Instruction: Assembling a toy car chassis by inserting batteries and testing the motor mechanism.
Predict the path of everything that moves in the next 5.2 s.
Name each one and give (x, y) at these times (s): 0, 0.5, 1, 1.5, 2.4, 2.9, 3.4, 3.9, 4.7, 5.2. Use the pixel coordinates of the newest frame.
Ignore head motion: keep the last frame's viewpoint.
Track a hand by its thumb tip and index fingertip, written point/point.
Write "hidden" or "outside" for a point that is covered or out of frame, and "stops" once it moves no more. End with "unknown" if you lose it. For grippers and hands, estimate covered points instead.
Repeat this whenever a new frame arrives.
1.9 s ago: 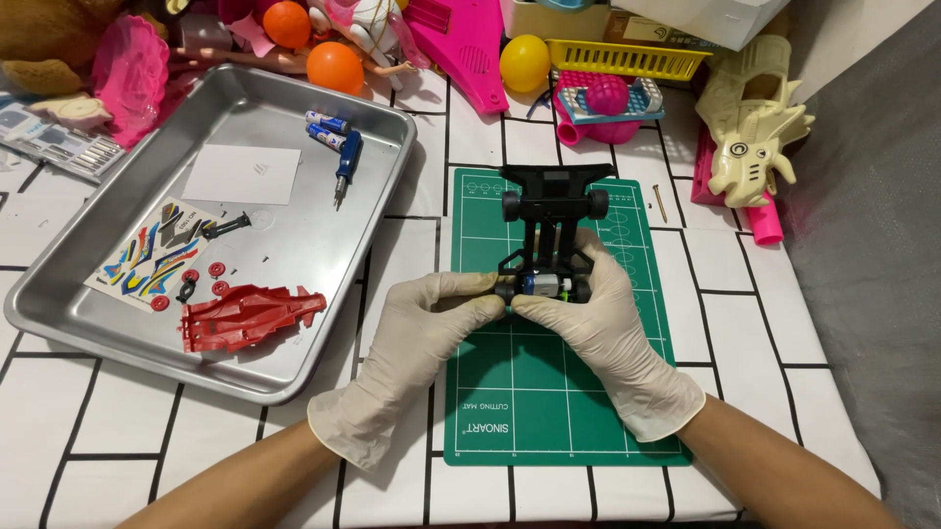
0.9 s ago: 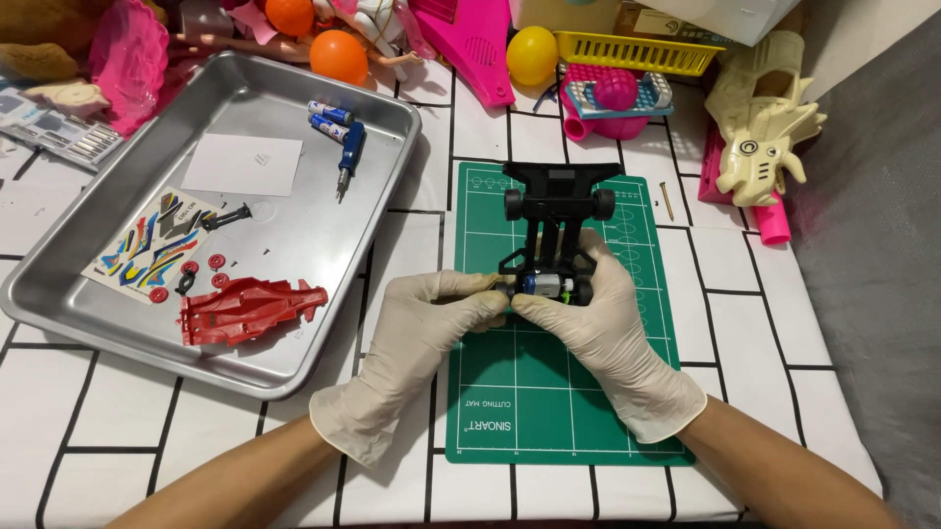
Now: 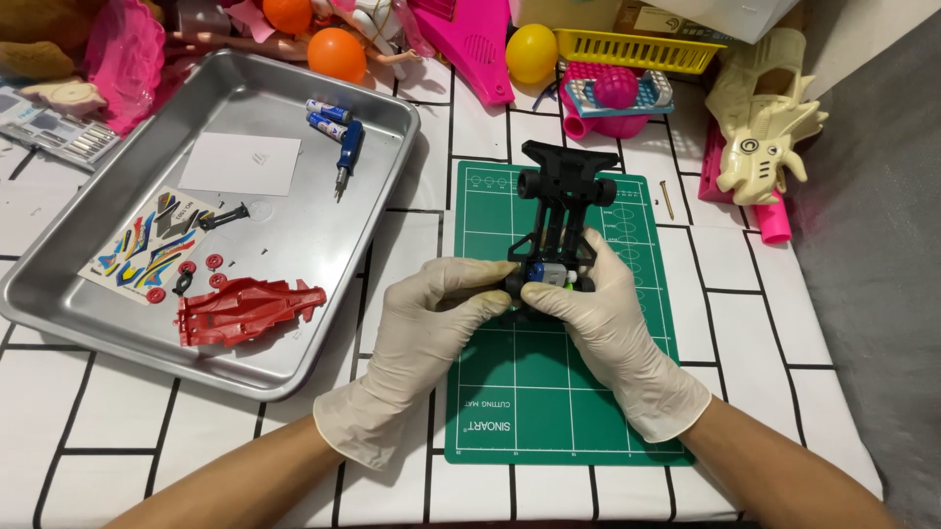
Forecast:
black toy car chassis: (557, 229) (554, 234) (551, 238) (546, 246) (556, 239) (553, 244) (556, 237) (550, 243) (551, 239) (553, 234)
left hand: (515, 298)/(502, 262) (515, 305)/(504, 266) (511, 309)/(496, 274) (511, 321)/(497, 288) (511, 305)/(497, 280) (514, 315)/(498, 288) (518, 298)/(504, 267) (514, 316)/(499, 286) (511, 310)/(501, 281) (510, 291)/(501, 268)
right hand: (517, 293)/(543, 238) (519, 302)/(543, 244) (509, 309)/(538, 251) (506, 320)/(535, 256) (517, 309)/(550, 246) (513, 313)/(545, 250) (519, 310)/(550, 241) (519, 315)/(546, 247) (514, 306)/(546, 244) (515, 301)/(541, 235)

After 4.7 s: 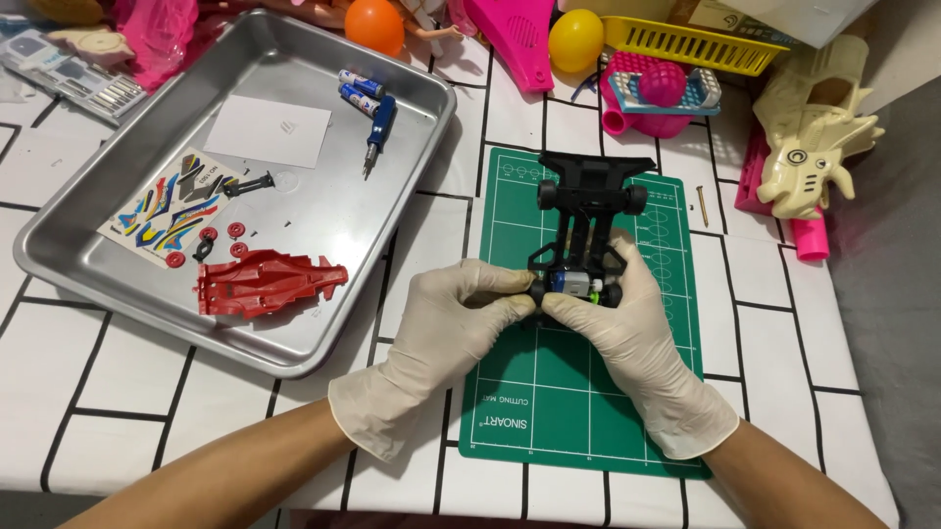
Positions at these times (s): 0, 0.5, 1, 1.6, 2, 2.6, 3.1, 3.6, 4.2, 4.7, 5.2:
black toy car chassis: (584, 237) (586, 231) (588, 234) (587, 227) (578, 246) (564, 278) stops
blue and white AA battery: (359, 100) (359, 100) (359, 100) (359, 100) (359, 100) (359, 100) (359, 103) (360, 105) (362, 108) (354, 89) (574, 270)
blue and white AA battery: (360, 84) (360, 84) (360, 84) (360, 84) (360, 84) (360, 84) hidden hidden hidden (328, 85) (554, 274)
left hand: (537, 306)/(528, 277) (538, 287)/(529, 263) (541, 303)/(532, 273) (547, 303)/(542, 266) (541, 296)/(528, 266) (531, 322)/(532, 296) (440, 173)/(449, 109) (350, 112)/(368, 87) (366, 117)/(357, 103) (361, 108)/(360, 80) (578, 299)/(565, 275)
right hand: (540, 303)/(576, 241) (542, 298)/(573, 231) (544, 309)/(577, 241) (552, 300)/(574, 231) (577, 277)/(575, 251) (599, 284)/(589, 262) (613, 265)/(607, 242) (620, 256)/(614, 234) (626, 247)/(619, 226) (633, 247)/(625, 225) (603, 280)/(605, 229)

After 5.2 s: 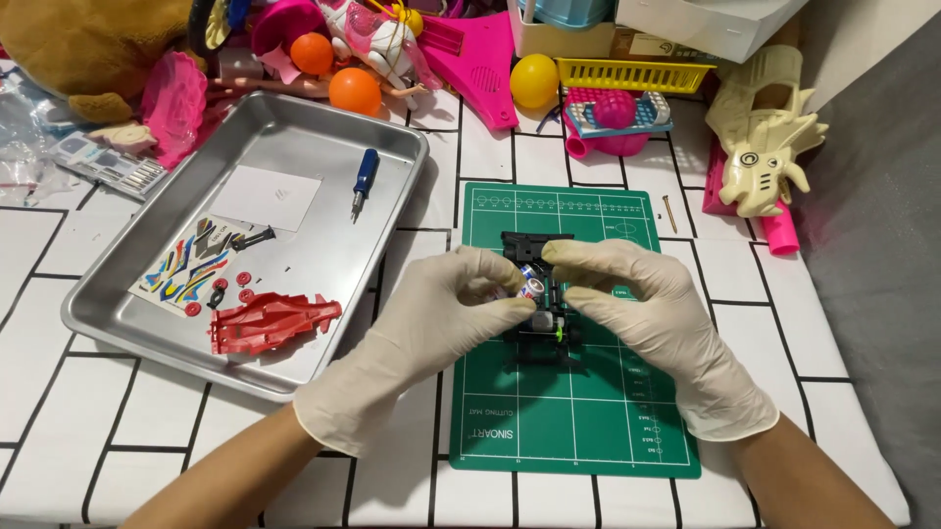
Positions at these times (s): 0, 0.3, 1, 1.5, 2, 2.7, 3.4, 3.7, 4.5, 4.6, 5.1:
blue and white AA battery: (531, 285) (532, 287) (537, 289) (557, 286) (543, 281) (547, 280) (542, 299) (545, 302) (536, 282) stops
blue and white AA battery: (520, 291) (524, 316) (525, 271) (515, 291) (522, 306) (521, 307) (522, 311) hidden hidden hidden hidden
left hand: (536, 310)/(524, 290) (540, 309)/(530, 290) (529, 290)/(522, 274) (503, 295)/(518, 273) (503, 311)/(523, 300) (505, 312)/(523, 298) (498, 315)/(517, 300) (491, 318)/(515, 305) stops
right hand: (557, 291)/(551, 246) (533, 324)/(533, 261) (530, 311)/(536, 257) (556, 299)/(549, 252) (541, 306)/(543, 248) (546, 304)/(540, 250) (545, 316)/(538, 287) (547, 317)/(538, 288) (549, 296)/(531, 281) (550, 296)/(534, 281) (547, 298)/(542, 277)

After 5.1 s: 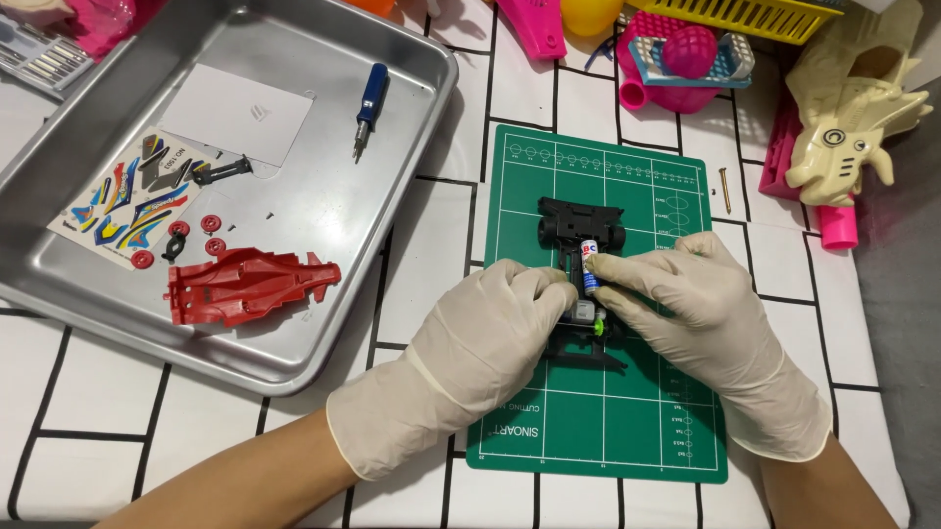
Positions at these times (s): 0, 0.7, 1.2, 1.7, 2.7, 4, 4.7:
left hand: (531, 305)/(558, 296) (521, 307)/(553, 303) (555, 304)/(577, 292) (533, 313)/(581, 313) (569, 326)/(571, 300) (547, 337)/(582, 326) (565, 334)/(563, 313)
right hand: (595, 287)/(596, 264) (592, 282)/(587, 264) (601, 282)/(591, 263) (602, 283)/(600, 263) (604, 295)/(603, 283) (623, 290)/(594, 297) (593, 308)/(591, 289)

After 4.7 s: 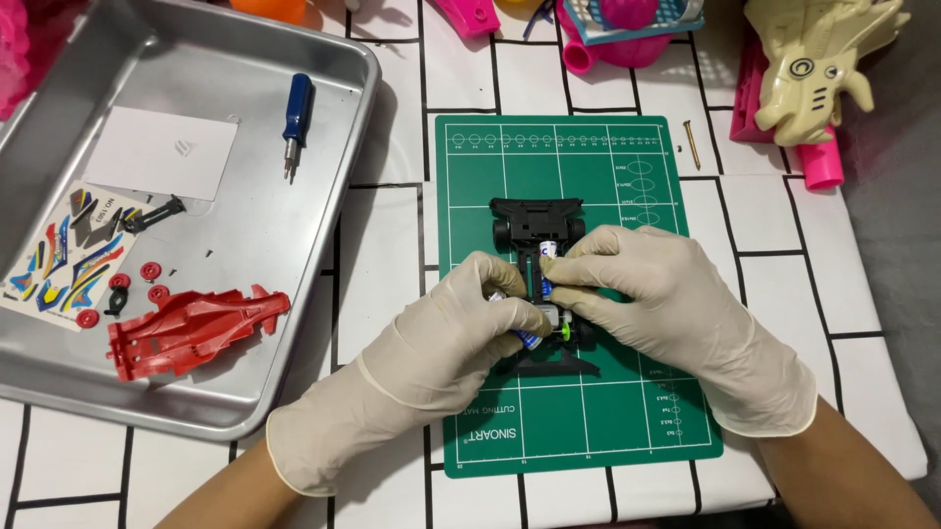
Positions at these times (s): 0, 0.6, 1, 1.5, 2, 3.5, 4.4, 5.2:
blue and white AA battery: (516, 322) (517, 292) (521, 292) (536, 256) (534, 254) (520, 256) (513, 256) (520, 265)
left hand: (531, 327)/(527, 304) (521, 322)/(507, 246) (536, 318)/(501, 241) (519, 251)/(514, 221) (526, 252)/(514, 222) (522, 343)/(515, 294) (519, 339)/(509, 296) (520, 341)/(501, 306)
right hand: (555, 295)/(549, 277) (563, 295)/(560, 254) (553, 308)/(552, 285) (548, 287)/(560, 269) (588, 231)/(583, 215) (533, 292)/(527, 268) (522, 283)/(515, 267) (581, 279)/(526, 277)

